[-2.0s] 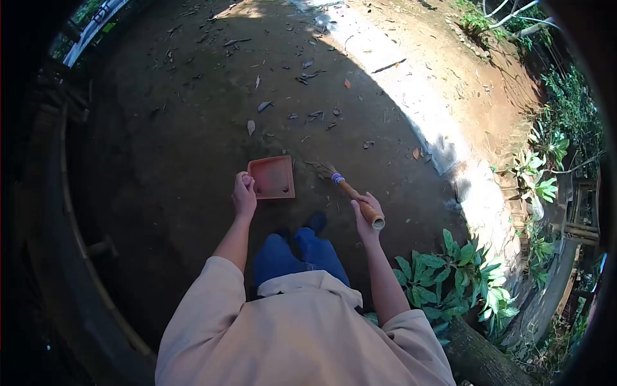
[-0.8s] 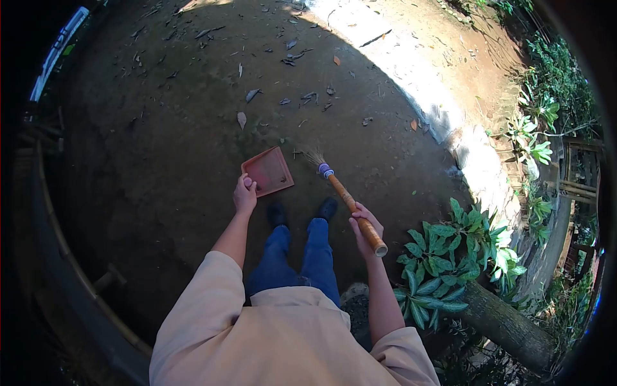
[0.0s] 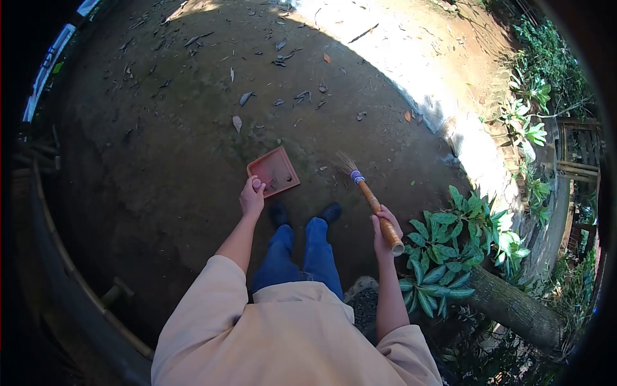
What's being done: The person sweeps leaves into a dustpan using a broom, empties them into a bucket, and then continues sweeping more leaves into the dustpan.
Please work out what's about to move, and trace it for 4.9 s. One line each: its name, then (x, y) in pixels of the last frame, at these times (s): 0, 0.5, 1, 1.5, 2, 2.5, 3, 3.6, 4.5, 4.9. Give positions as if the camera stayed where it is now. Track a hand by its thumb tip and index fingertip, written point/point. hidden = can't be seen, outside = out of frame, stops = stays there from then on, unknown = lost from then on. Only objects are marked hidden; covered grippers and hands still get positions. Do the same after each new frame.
red dustpan with long handle: (274, 172) (279, 172) (279, 172) (256, 166) (208, 135) (196, 119) (194, 127) (185, 130) (192, 121) (209, 112)
stick broom with bamboo handle: (370, 198) (355, 199) (361, 197) (340, 169) (291, 91) (241, 78) (219, 80) (209, 91) (241, 83) (235, 94)
left hand: (264, 184)/(256, 176) (270, 182)/(261, 174) (263, 179)/(254, 172) (226, 169)/(217, 166) (184, 152)/(176, 152) (185, 139)/(178, 138) (179, 141)/(172, 140) (174, 148)/(168, 148) (181, 139)/(176, 136) (194, 135)/(188, 132)
right hand: (375, 216)/(380, 213) (368, 224)/(373, 221) (379, 220)/(383, 217) (365, 190)/(370, 187) (309, 103)/(311, 99) (250, 95)/(251, 89) (241, 88)/(243, 83) (217, 105)/(216, 99) (253, 94)/(254, 88) (248, 108)/(250, 102)

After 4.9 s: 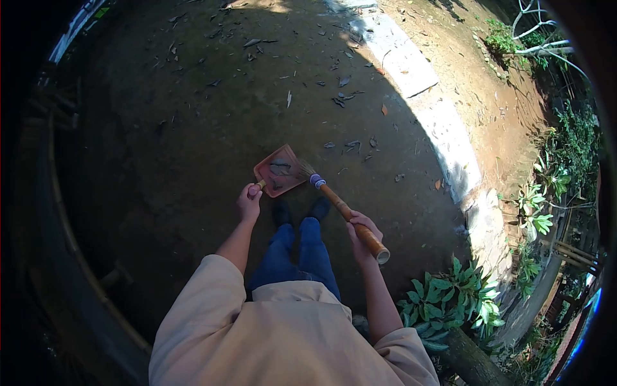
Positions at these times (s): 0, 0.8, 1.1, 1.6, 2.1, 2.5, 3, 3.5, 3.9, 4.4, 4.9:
red dustpan with long handle: (281, 171) (302, 167) (323, 153) (333, 145) (332, 149) (345, 147) (370, 150) (371, 157) (382, 160) (394, 164) (385, 163)
stick broom with bamboo handle: (337, 202) (405, 191) (423, 178) (409, 180) (426, 178) (443, 186) (431, 187) (438, 200) (449, 221) (461, 245) (470, 208)
left hand: (261, 192)/(253, 184) (284, 175)/(276, 167) (303, 163)/(294, 155) (315, 160)/(306, 151) (312, 163)/(303, 154) (330, 153)/(323, 144) (349, 162)/(345, 151) (352, 159)/(347, 149) unknown
right hand: (348, 224)/(352, 221) (412, 210)/(417, 208) (422, 193)/(427, 191) (415, 198)/(419, 194) (435, 198)/(440, 194) (445, 201)/(450, 198) (432, 205)/(436, 204) (441, 224)/(447, 222) (452, 252)/(459, 251) (463, 270)/(468, 270) (467, 221)/(471, 221)

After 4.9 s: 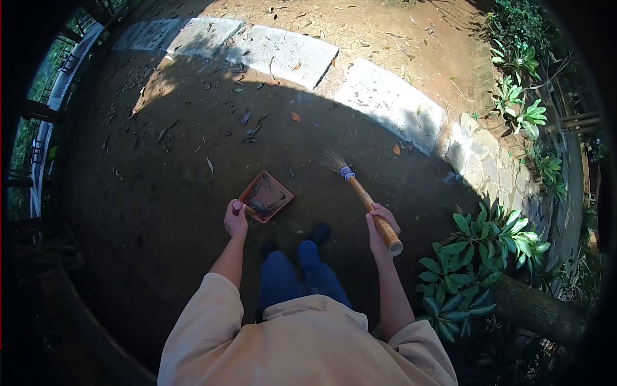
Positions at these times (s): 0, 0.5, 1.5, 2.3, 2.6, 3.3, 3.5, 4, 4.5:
red dustpan with long handle: (266, 197) (257, 197) (305, 183) (334, 174) (352, 176) (404, 146) (412, 140) (415, 126) (408, 129)
stick broom with bamboo handle: (364, 197) (304, 215) (395, 209) (406, 204) (439, 205) (478, 195) (482, 184) (478, 151) (472, 149)
left hand: (244, 206)/(236, 200) (242, 212)/(232, 206) (286, 196)/(278, 188) (317, 186)/(309, 178) (331, 172)/(323, 164) (387, 142)/(380, 133) (397, 135)/(391, 126) (404, 132)/(398, 124) (393, 140)/(388, 130)
right hand: (369, 215)/(373, 213) (319, 233)/(320, 228) (398, 229)/(403, 227) (416, 225)/(421, 222) (443, 225)/(451, 223) (486, 212)/(487, 213) (490, 196)/(491, 196) (476, 165)/(480, 163) (479, 170)/(481, 166)

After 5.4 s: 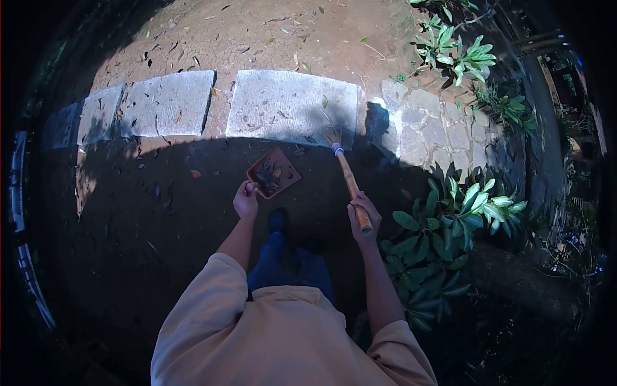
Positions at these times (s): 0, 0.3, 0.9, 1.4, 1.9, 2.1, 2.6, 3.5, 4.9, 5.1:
red dustpan with long handle: (274, 173) (271, 170) (269, 168) (259, 165) (268, 158) (268, 154) (263, 152) (263, 155) (254, 148) (264, 140)
stick broom with bamboo handle: (349, 178) (331, 198) (348, 187) (346, 151) (355, 142) (367, 116) (344, 113) (339, 112) (313, 67) (323, 73)
left hand: (257, 189)/(249, 181) (256, 192)/(248, 184) (250, 187)/(242, 179) (247, 187)/(238, 181) (254, 178)/(242, 175) (255, 177)/(242, 176) (252, 177)/(240, 176) (256, 176)/(244, 175) (254, 177)/(242, 176) (269, 170)/(257, 173)
right hand: (351, 206)/(355, 202) (349, 226)/(352, 221) (373, 216)/(376, 211) (358, 175)/(360, 171) (397, 155)/(398, 151) (402, 129)/(402, 125) (363, 132)/(365, 127) (359, 131)/(361, 127) (331, 81)/(332, 78) (341, 83)/(341, 79)

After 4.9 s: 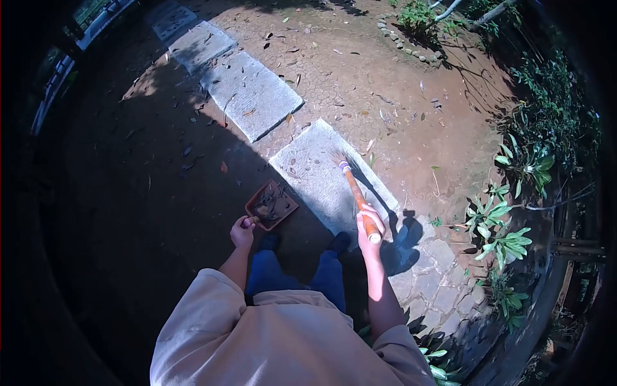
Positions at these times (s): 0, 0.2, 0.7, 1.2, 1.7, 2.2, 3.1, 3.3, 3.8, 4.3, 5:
red dustpan with long handle: (272, 205) (284, 206) (296, 218) (283, 217) (279, 219) (283, 223) (275, 233) (273, 235) (277, 238) (302, 233) (348, 243)
stick broom with bamboo handle: (357, 193) (361, 202) (386, 194) (350, 191) (354, 221) (348, 183) (327, 208) (323, 220) (348, 237) (400, 234) (427, 253)
left hand: (254, 225)/(247, 217) (268, 231)/(258, 225) (284, 239)/(273, 236) (276, 245)/(265, 241) (272, 248)/(261, 246) (274, 253)/(264, 252) (266, 262)/(255, 261) (266, 265)/(256, 264) (271, 265)/(260, 263) (288, 262)/(277, 258) (337, 258)/(330, 251)
right hand: (360, 215)/(362, 214) (367, 221)/(369, 219) (411, 212)/(414, 209) (364, 206)/(364, 202) (387, 232)/(390, 228) (362, 199)/(364, 195) (347, 221)/(347, 217) (339, 229)/(339, 226) (386, 248)/(387, 241) (424, 250)/(427, 246) (434, 271)/(438, 268)

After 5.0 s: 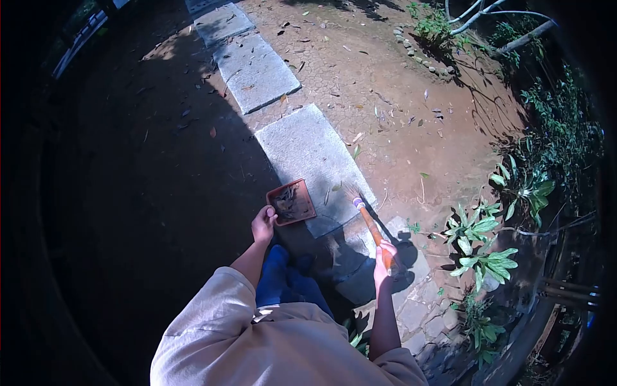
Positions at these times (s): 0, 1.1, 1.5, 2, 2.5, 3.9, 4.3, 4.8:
red dustpan with long handle: (291, 203) (274, 212) (227, 223) (186, 221) (176, 204) (158, 146) (150, 146) (148, 150)
stick broom with bamboo handle: (371, 225) (381, 238) (324, 213) (241, 187) (204, 135) (158, 95) (150, 100) (143, 111)
left hand: (276, 216)/(271, 206) (245, 227)/(237, 221) (201, 235)/(192, 232) (170, 240)/(163, 240) (163, 225)/(157, 227) (154, 165)/(149, 165) (150, 162)/(145, 162) (146, 166)/(141, 165)
right hand: (377, 249)/(382, 246) (398, 251)/(404, 247) (350, 221)/(355, 217) (260, 188)/(263, 184) (218, 130)/(220, 126) (170, 89)/(169, 85) (156, 104)/(155, 101) (154, 102)/(152, 97)

